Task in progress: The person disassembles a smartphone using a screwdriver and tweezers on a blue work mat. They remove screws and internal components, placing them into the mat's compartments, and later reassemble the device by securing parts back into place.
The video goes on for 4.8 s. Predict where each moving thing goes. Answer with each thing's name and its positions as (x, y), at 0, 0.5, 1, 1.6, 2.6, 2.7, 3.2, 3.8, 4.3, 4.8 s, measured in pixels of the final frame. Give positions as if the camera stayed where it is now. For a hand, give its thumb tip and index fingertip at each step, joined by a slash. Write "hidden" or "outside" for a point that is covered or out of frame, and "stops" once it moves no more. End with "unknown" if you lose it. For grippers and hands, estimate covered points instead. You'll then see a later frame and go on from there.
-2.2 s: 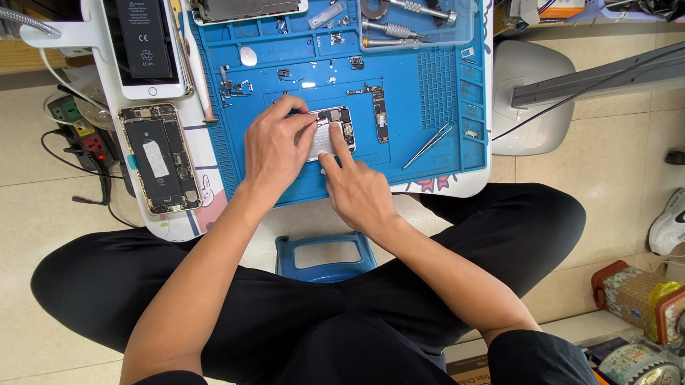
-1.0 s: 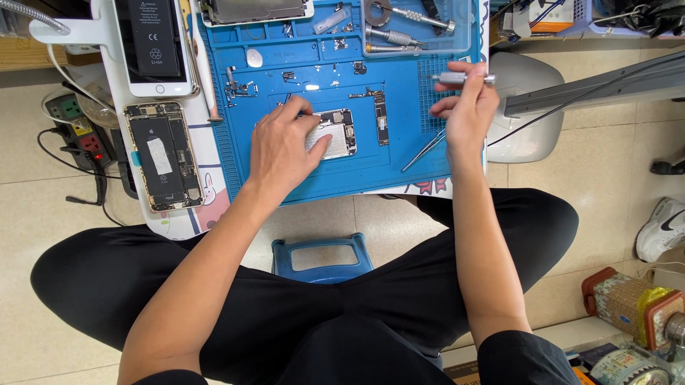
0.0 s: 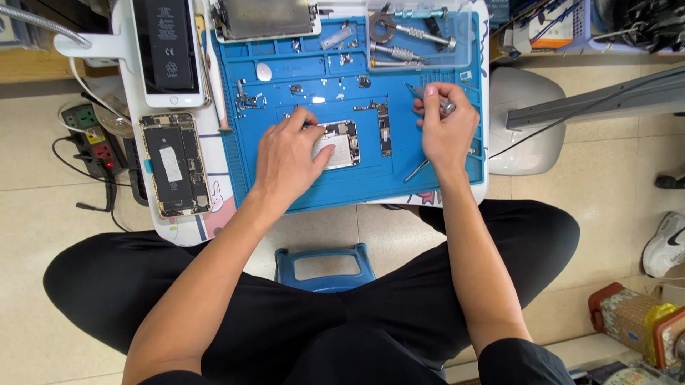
silver precision screwdriver: (433, 102) (407, 124) (379, 138) (418, 120) (395, 135) (395, 135) (393, 134) (358, 148) (362, 135) (370, 132)
left hand: (329, 148)/(323, 134) (324, 136)/(326, 123) (332, 135)/(335, 136) (337, 128)/(340, 126) (344, 137)/(345, 140) (344, 138)/(344, 141) (343, 139)/(344, 142) (319, 148)/(319, 150) (320, 147)/(319, 148) (323, 145)/(324, 147)
right hand: (432, 87)/(424, 90) (408, 111)/(394, 115) (377, 124)/(365, 131) (395, 123)/(404, 110) (370, 128)/(373, 131) (369, 129)/(373, 131) (368, 130)/(371, 132) (337, 143)/(339, 146) (348, 131)/(346, 135) (358, 128)/(353, 131)

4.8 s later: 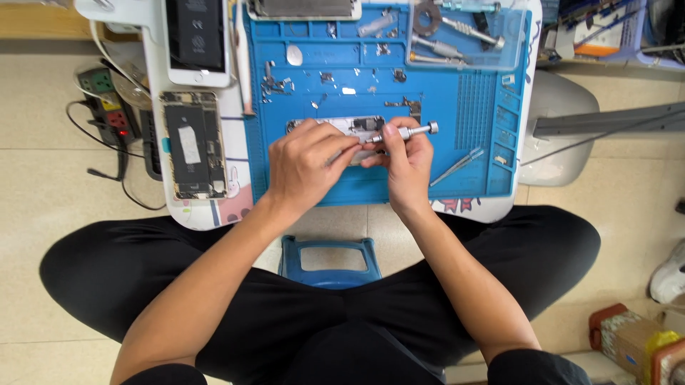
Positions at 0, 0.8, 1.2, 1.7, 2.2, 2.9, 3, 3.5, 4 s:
silver precision screwdriver: (402, 133) (405, 131) (411, 130) (413, 132) (414, 133) (422, 141) (422, 140) (422, 141) (434, 124)
left hand: (353, 142)/(354, 145) (355, 143)/(357, 139) (363, 145)/(363, 135) (364, 145)/(365, 134) (365, 145)/(365, 134) (362, 141)/(368, 131) (363, 141)/(369, 131) (363, 141)/(369, 134) (352, 140)/(355, 132)
right hand: (391, 127)/(384, 129) (396, 124)/(390, 127) (401, 123)/(398, 124) (402, 126)/(397, 126) (402, 126)/(398, 125) (403, 135)/(402, 132) (402, 135)/(401, 132) (402, 135)/(401, 132) (416, 115)/(413, 114)

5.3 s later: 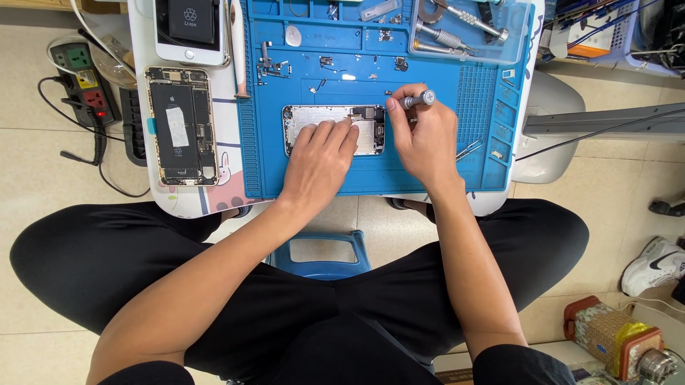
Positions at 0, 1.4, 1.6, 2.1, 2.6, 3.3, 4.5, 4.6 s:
silver precision screwdriver: (411, 102) (395, 98) (389, 104) (388, 102) (391, 97) hidden (397, 99) (396, 106)
right hand: (392, 98)/(397, 102) (387, 93)/(391, 85) (390, 91)/(391, 93) (392, 91)/(391, 90) (394, 91)/(388, 81) (384, 86)/(399, 92) (394, 106)/(398, 94) (400, 120)/(390, 100)

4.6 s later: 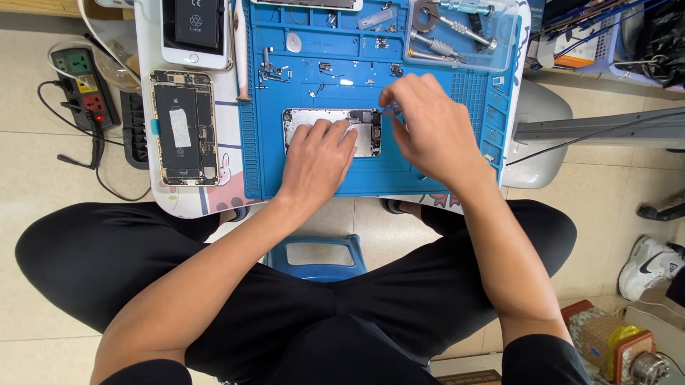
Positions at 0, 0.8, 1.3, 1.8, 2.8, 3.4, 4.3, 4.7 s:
silver precision screwdriver: (392, 108) (398, 109) (399, 109) (432, 104) (485, 110) (493, 109) (568, 87) (478, 111)
left hand: (351, 146)/(354, 134) (365, 143)/(369, 125) (366, 142)/(369, 125) (368, 141)/(370, 124) (437, 137)/(444, 107) (438, 139)/(439, 99) (427, 115)/(428, 104) (356, 134)/(355, 124)
right hand: (396, 121)/(387, 102) (396, 113)/(396, 99) (397, 119)/(391, 100) (425, 110)/(435, 92) (481, 101)/(490, 97) (491, 99)/(498, 100) (569, 70)/(588, 76) (477, 102)/(470, 109)

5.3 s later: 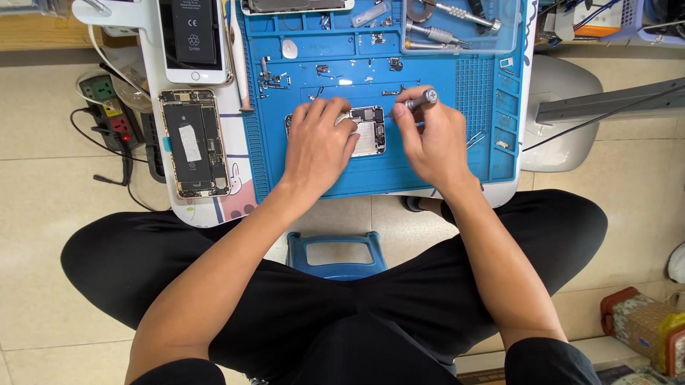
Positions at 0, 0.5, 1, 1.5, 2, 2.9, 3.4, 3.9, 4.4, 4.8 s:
silver precision screwdriver: (413, 103) (385, 104) (378, 112) (360, 112) (369, 112) (374, 115) (379, 118) (461, 64) (466, 18) (455, 25)
left hand: (355, 133)/(352, 129) (352, 134)/(350, 125) (352, 137)/(350, 124) (352, 139)/(349, 125) (354, 138)/(349, 124) (352, 138)/(350, 125) (350, 133)/(346, 124) (349, 121)/(346, 120) (346, 116)/(344, 118) (353, 118)/(351, 117)
right hand: (400, 104)/(401, 103) (374, 108)/(375, 104) (366, 114)/(373, 92) (363, 105)/(363, 103) (381, 102)/(374, 99) (379, 118)/(372, 101) (384, 127)/(375, 114) (439, 57)/(446, 57) (462, 21)/(465, 9) (473, 32)/(465, 17)

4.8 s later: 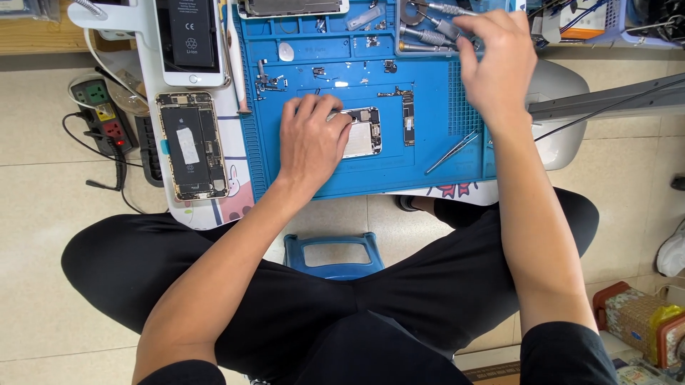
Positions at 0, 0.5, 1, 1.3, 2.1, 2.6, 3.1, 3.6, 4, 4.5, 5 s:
metal tweezers: (452, 153) (447, 158) (421, 150) (386, 134) (381, 124) (378, 119) (371, 127) (372, 127) (378, 126) (396, 124) (498, 106)
right hand: (463, 36)/(456, 22) (463, 148)/(459, 145) (397, 140)/(403, 138) (375, 131)/(380, 127) (372, 131)/(370, 126) (371, 126)/(371, 128) (368, 131)/(366, 127) (370, 131)/(368, 126) (374, 129)/(370, 125) (375, 126)/(371, 124) (450, 110)/(448, 104)

